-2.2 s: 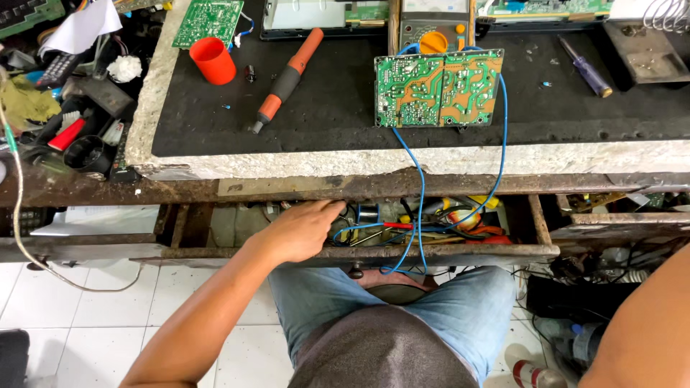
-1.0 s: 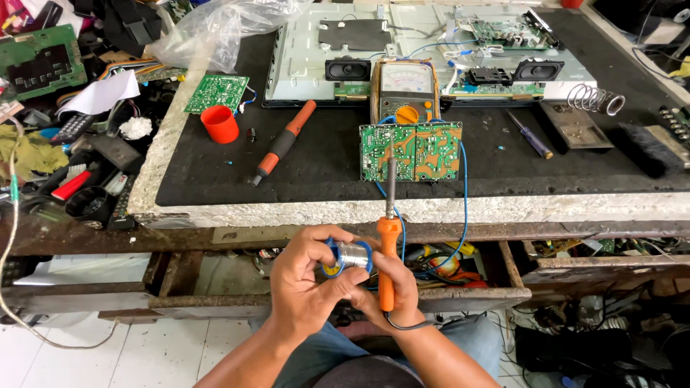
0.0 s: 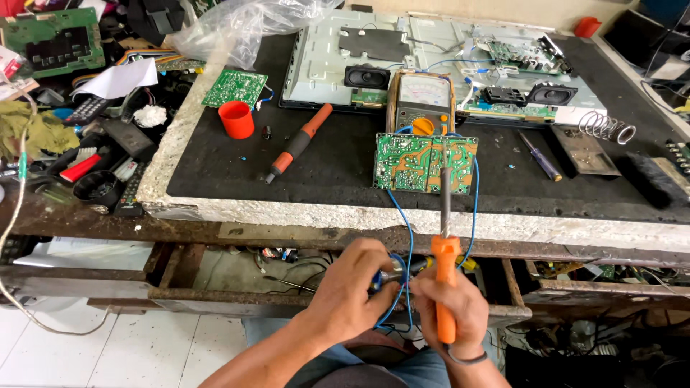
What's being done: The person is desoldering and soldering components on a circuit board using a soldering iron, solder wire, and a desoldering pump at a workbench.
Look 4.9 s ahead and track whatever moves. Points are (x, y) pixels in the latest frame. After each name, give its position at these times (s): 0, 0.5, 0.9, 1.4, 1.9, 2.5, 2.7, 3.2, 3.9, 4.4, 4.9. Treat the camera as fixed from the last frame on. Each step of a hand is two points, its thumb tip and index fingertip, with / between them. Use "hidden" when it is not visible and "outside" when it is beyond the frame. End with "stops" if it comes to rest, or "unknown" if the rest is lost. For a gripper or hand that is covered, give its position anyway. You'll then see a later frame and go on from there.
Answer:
orange-handled soldering iron: (445, 257) (467, 249) (438, 256) (441, 252) (450, 239) (459, 219) (491, 205) (492, 225) (477, 228) stops
blue spool of solder wire: (387, 280) (399, 303) (387, 237) (391, 235) (407, 292) (399, 278) (381, 231) hidden hidden hidden hidden
left hand: (394, 287)/(388, 273) (384, 304)/(387, 283) (378, 253)/(370, 234) (390, 249)/(384, 234) (420, 263)/(415, 273) (422, 269)/(422, 259) (410, 240)/(411, 236) (394, 178)/(387, 182) (399, 182)/(398, 186) stops
right hand: (419, 288)/(420, 291) (437, 281)/(452, 277) (416, 287)/(425, 282) (414, 287)/(424, 278) (425, 273)/(432, 265) (424, 255)/(438, 242) (452, 242)/(477, 227) (510, 239)/(510, 227) (488, 244)/(493, 234) stops

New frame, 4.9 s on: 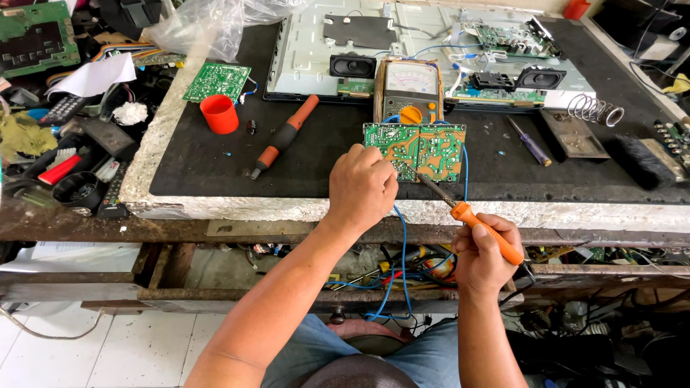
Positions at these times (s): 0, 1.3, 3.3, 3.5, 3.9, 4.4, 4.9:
orange-handled soldering iron: (467, 217) (468, 215) hidden hidden (497, 217) (482, 226) (484, 236)
left hand: (389, 174)/(388, 176) (391, 174)/(389, 175) (338, 241)/(336, 248) (395, 243)/(393, 240) (437, 266)/(428, 271) (416, 267)/(413, 256) (165, 130)/(165, 133)

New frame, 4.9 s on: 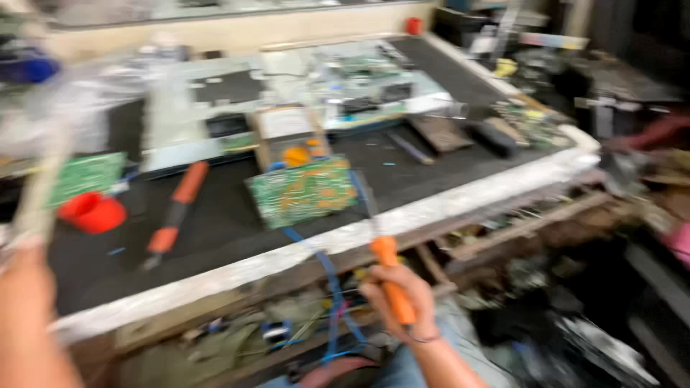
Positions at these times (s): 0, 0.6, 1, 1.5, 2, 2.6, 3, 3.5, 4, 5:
orange-handled soldering iron: (385, 253) (399, 252) (388, 257) (387, 260) (402, 249) (400, 249) (404, 246) (401, 246) (397, 251) (394, 254)
small green circuit board: (88, 176) (98, 168) (111, 166) (130, 118) (234, 183) (221, 188) stops
small black capacitor: (139, 216) (139, 216) (139, 216) (139, 216) (139, 216) (131, 223) (126, 228) hidden hidden (99, 233)
left hand: (37, 249)/(40, 250) (110, 192)/(73, 186) (120, 193)/(81, 182) (163, 148)/(90, 119) (227, 186)/(207, 174) (120, 229)/(135, 223) (119, 260)/(128, 247) (146, 227)/(152, 230) (165, 219)/(173, 220) (104, 243)/(93, 234)
right hand: (366, 289)/(373, 275) (379, 290)/(388, 285) (370, 299)/(378, 273) (370, 299)/(382, 275) (380, 286)/(385, 285) (385, 292)/(396, 263) (381, 285)/(387, 291) (378, 286)/(382, 290) (382, 293)/(389, 264) (375, 291)/(384, 282)

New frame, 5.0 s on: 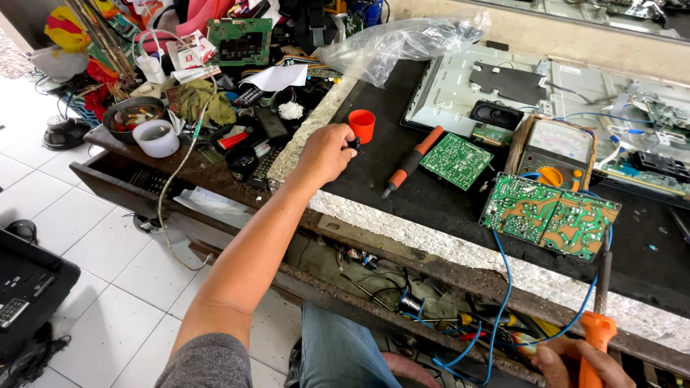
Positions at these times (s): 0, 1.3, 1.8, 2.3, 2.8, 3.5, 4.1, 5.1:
orange-handled soldering iron: (597, 332) (595, 331) (599, 330) (598, 331) outside outside outside outside
red and black desoldering pump: (411, 162) (411, 162) (411, 162) (411, 162) (396, 143) (391, 151) stops
left hand: (353, 152)/(351, 142) (358, 149)/(353, 154) (359, 105)/(352, 108) (406, 139)/(396, 140) (387, 159)/(382, 140) (410, 167)/(402, 151) (594, 289)/(601, 267) (359, 102)/(357, 105)
right hand: (544, 347)/(561, 347) (544, 356)/(582, 336) (546, 349)/(588, 341) (546, 347)/(578, 346) (679, 253)/outside (659, 254)/(668, 217) (671, 253)/outside (661, 347)/outside

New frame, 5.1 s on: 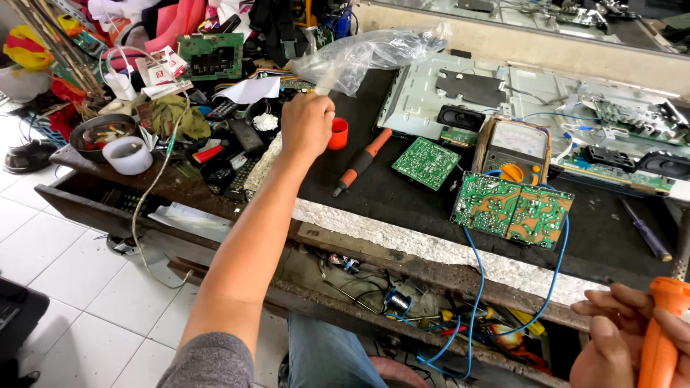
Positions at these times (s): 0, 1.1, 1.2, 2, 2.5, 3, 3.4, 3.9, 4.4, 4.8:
orange-handled soldering iron: (671, 300) outside outside (614, 312) (632, 324) (652, 334) (656, 332) (643, 333) (618, 332) (578, 311)
small yellowish flux tub: hidden (276, 230) (276, 230) (418, 184) (401, 179) stops
clear square flux tub lid: hidden hidden hidden hidden (383, 198) (342, 167) (332, 168) (324, 169) stops
left hand: (330, 114)/(328, 117) (217, 210)/(257, 182) (223, 209)/(262, 184) (425, 197)/(401, 192) (390, 202)/(378, 192) (328, 173)/(341, 165) (324, 183)/(329, 154) (424, 323)/(433, 308) (470, 306)/(458, 309) (492, 307)/(487, 306)
right hand: (610, 323)/(669, 311) (628, 365)/outside (625, 363)/(689, 358) (562, 339)/(605, 324) (577, 347)/(625, 337) (598, 353)/(645, 344) (601, 352)/(647, 343) (587, 352)/(637, 350) (567, 351)/(598, 344) (532, 329)/(561, 334)

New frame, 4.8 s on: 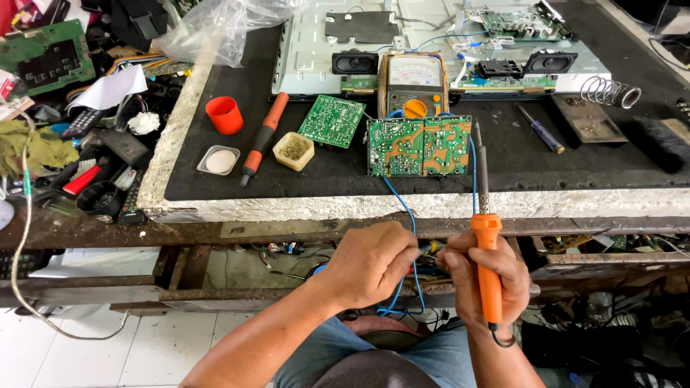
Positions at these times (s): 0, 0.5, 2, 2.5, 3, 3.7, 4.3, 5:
orange-handled soldering iron: (486, 231) (515, 215) (506, 215) (474, 211) (469, 209) (464, 206) stops
left hand: (414, 252)/(412, 251) (293, 136)/(300, 141) (375, 161)/(366, 168) (380, 161)/(371, 171) stops
right hand: (453, 260)/(475, 258) (481, 240)/(507, 237) (549, 248)/(522, 217) (484, 223)/(491, 215) (478, 222)/(486, 213) (474, 220)/(481, 211) stops

